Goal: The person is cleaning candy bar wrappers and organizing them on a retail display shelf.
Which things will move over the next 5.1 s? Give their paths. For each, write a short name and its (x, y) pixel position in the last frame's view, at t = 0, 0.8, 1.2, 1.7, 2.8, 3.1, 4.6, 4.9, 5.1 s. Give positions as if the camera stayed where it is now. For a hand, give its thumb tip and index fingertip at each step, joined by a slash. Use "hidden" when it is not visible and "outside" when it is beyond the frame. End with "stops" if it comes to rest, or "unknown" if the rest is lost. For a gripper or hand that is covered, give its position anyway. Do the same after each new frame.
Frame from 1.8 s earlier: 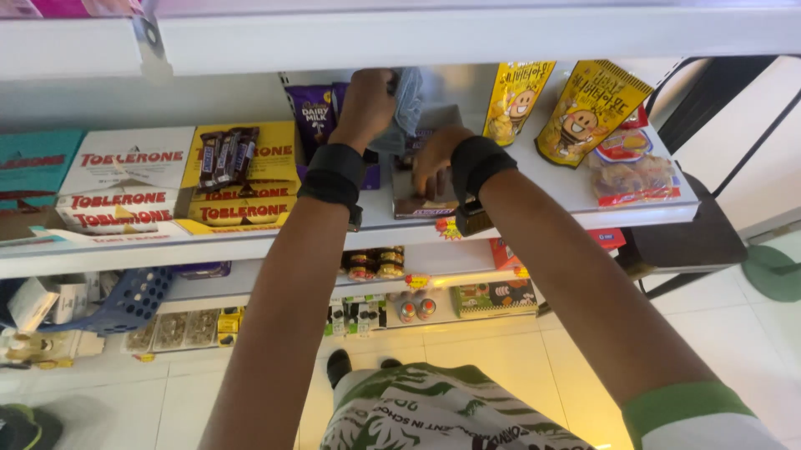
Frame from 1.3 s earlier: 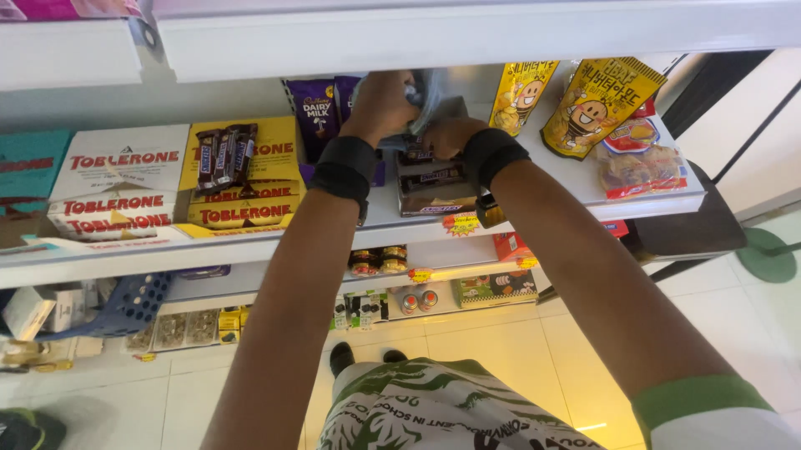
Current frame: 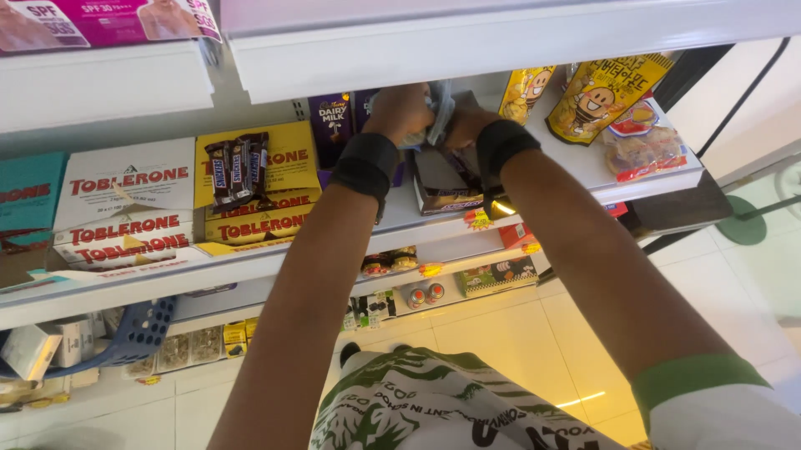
blue striped cloth: (437, 112) (435, 113) (445, 107) (435, 117) (430, 134) (434, 198) (198, 276) (207, 263) (181, 261)
brown Snickers bar: (238, 167) (238, 167) (238, 167) (238, 167) (238, 167) (238, 167) (238, 167) (247, 147) (251, 153)
left hand: (426, 114)/(424, 96) (422, 117)/(419, 98) (439, 108)/(432, 80) (427, 119)/(418, 76) (426, 155)/(415, 134) (415, 210)/(419, 181) (197, 300)/(184, 258) (192, 296)/(196, 257) (176, 276)/(176, 254)
right hand: (449, 147)/(442, 135) (450, 138)/(443, 107) (452, 167)/(425, 136) (448, 159)/(426, 128) (455, 148)/(451, 131) (452, 192)/(442, 168) (240, 202)/(237, 171) (250, 180)/(252, 168) (264, 173)/(267, 166)

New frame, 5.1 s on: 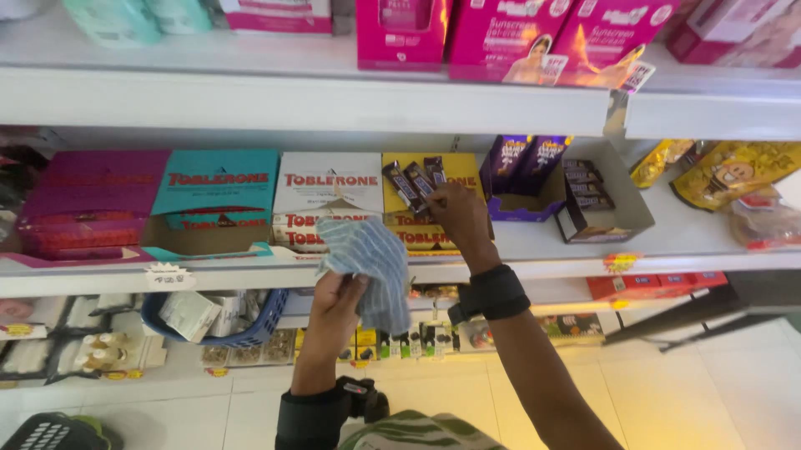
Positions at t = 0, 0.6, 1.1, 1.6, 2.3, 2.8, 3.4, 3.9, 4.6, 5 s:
blue striped cloth: (370, 266) (377, 268) (490, 278) (572, 303) (602, 320) (541, 299) (458, 322) (469, 327) (450, 338) (457, 337)
brown Snickers bar: (421, 183) (446, 182) (542, 241) (603, 284) (616, 283) (616, 292) (547, 298) (522, 319) (510, 302) (492, 319)
left hand: (364, 279)/(368, 260) (401, 289)/(385, 269) (496, 291)/(486, 264) (569, 298)/(573, 281) (601, 301)/(592, 279) (540, 291)/(536, 266) (454, 305)/(453, 295) (463, 311)/(463, 292) (455, 326)/(449, 299) (452, 326)/(450, 298)
right hand: (430, 201)/(431, 196) (459, 191)/(457, 178) (559, 262)/(562, 251) (605, 314)/(608, 290) (621, 336)/(633, 302) (618, 295)/(632, 261) (534, 304)/(543, 259) (515, 334)/(515, 285) (500, 317)/(504, 294) (492, 333)/(484, 307)

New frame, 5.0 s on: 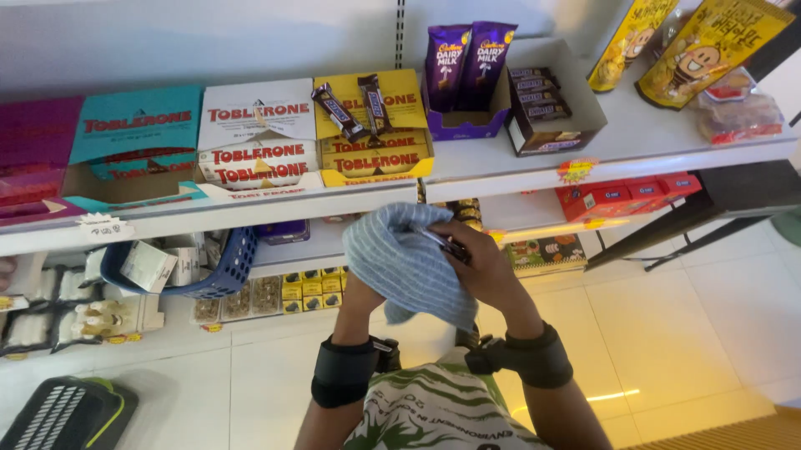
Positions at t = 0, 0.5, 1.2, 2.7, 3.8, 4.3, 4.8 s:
blue striped cloth: (405, 262) (400, 274) (342, 273) (481, 244) (538, 131) (565, 155) (554, 156)
brown Snickers bar: (439, 241) (465, 220) (383, 243) (543, 219) hidden (536, 133) (531, 131)
left hand: (400, 251)/(396, 223) (408, 258)/(402, 229) (373, 276)/(356, 237) (491, 230)/(494, 212) (554, 120)/(546, 119) (575, 150)/(569, 126) (570, 150)/(562, 134)
right hand: (441, 256)/(432, 230) (464, 227)/(483, 187) (402, 260)/(397, 229) (579, 216)/(585, 199) (577, 152)/(580, 133) (548, 154)/(542, 145) (541, 150)/(535, 142)

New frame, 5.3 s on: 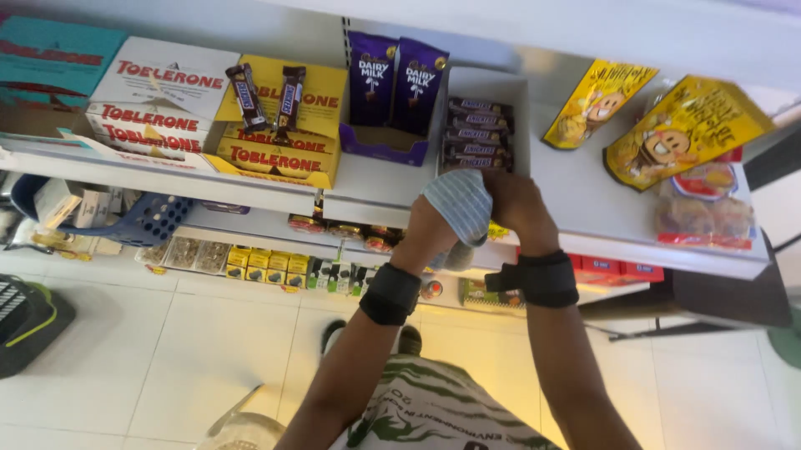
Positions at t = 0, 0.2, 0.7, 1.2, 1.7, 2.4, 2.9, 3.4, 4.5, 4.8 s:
blue striped cloth: (461, 207) (433, 207) (226, 188) (155, 188) (234, 188) (264, 232) (348, 248) (380, 254) (369, 260) (395, 275)
brown Snickers bar: (289, 100) (289, 100) (289, 100) (282, 101) (285, 121) (314, 179) (393, 197) (429, 226) (454, 242) (459, 251)
left hand: (476, 208)/(473, 181) (457, 204)/(460, 180) (260, 177)/(245, 149) (165, 182)/(159, 157) (259, 183)/(253, 157) (286, 231)/(300, 200) (361, 248)/(366, 229) (405, 241)/(400, 224) (390, 262)/(384, 232) (421, 275)/(419, 248)
right hand: (479, 194)/(475, 181) (476, 196)/(478, 173) (332, 172)/(332, 143) (289, 158)/(286, 112) (293, 136)/(296, 126) (332, 163)/(336, 158) (380, 209)/(383, 196) (424, 250)/(430, 228) (456, 256)/(472, 227) (448, 267)/(457, 238)

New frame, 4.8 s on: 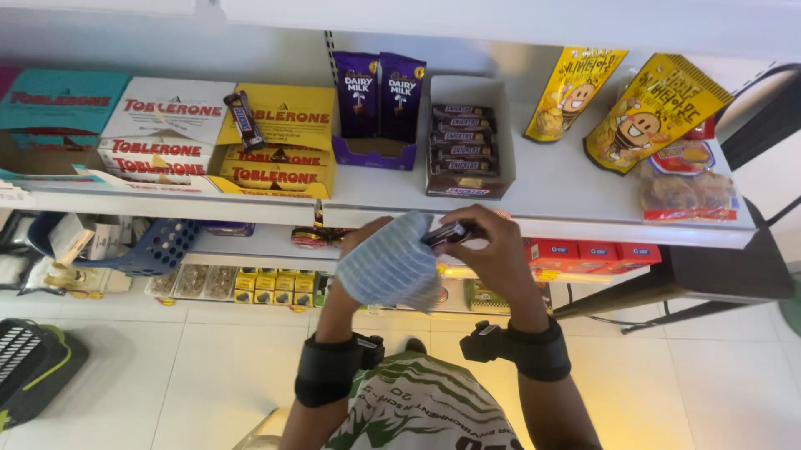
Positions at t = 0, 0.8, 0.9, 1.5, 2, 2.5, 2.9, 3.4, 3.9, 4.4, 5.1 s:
blue striped cloth: (390, 262) (412, 280) (418, 277) (418, 264) (416, 215) (414, 185) (413, 201) (403, 215) (375, 232) (295, 230) (148, 232)
brown Snickers bar: (448, 234) (457, 237) (459, 231) (483, 212) (473, 187) (475, 157) (464, 182) (454, 179) (462, 173) stops
left hand: (415, 261)/(411, 235) (437, 265)/(433, 232) (434, 257)/(434, 235) (431, 244)/(428, 226) (426, 197)/(424, 181) (420, 167)/(413, 152) (416, 179)/(411, 162) (416, 198)/(406, 179) (374, 211)/(379, 197) (297, 227)/(294, 207) (152, 214)/(147, 192)
right hand: (439, 249)/(445, 221) (446, 254)/(452, 225) (449, 245)/(455, 219) (473, 224)/(476, 205) (486, 190)/(505, 177) (512, 164)/(501, 147) (484, 176)/(482, 168) (434, 198)/(451, 202) (437, 208)/(467, 206) (342, 170)/(339, 159) (241, 158)/(240, 145)

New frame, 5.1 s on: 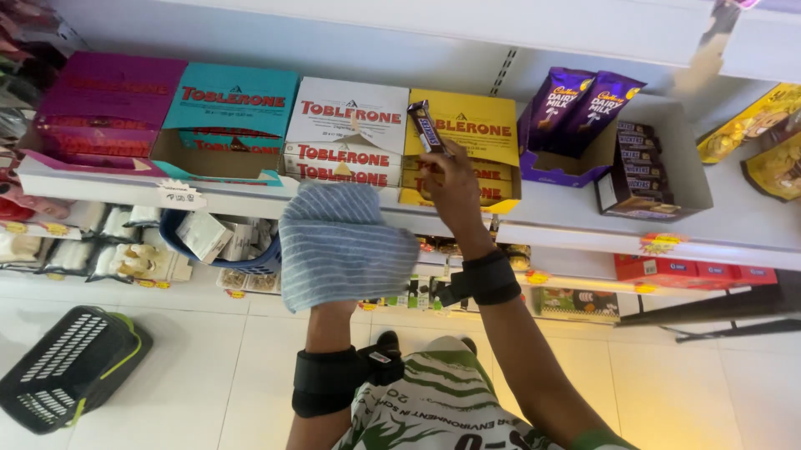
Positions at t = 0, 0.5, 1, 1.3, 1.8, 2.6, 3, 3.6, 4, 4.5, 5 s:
blue striped cloth: (343, 246) (385, 224) (444, 222) (475, 228) (582, 284) (627, 306) (629, 266) (614, 272) (635, 294) (608, 280) (615, 272)
brown Snickers bar: (428, 130) (431, 179) (466, 204) (504, 262) (599, 291) (667, 268) (676, 254) (690, 249) (686, 237) (660, 243) (666, 240)
left hand: (352, 228)/(338, 203) (373, 227)/(381, 202) (450, 209)/(434, 175) (477, 221)/(467, 200) (590, 276)/(590, 267) (639, 303)/(626, 277) (648, 279)/(650, 257) (607, 255)/(607, 241) (637, 281)/(636, 262) (610, 257)/(606, 243) (619, 264)/(611, 237)
right hand: (425, 169)/(425, 156) (449, 212)/(444, 195) (480, 248)/(477, 246) (527, 285)/(531, 266) (623, 269)/(629, 246) (692, 260)/(693, 242) (703, 263)/(711, 232) (717, 246)/(729, 212) (718, 238)/(745, 216) (685, 249)/(709, 220) (683, 248)/(705, 221)

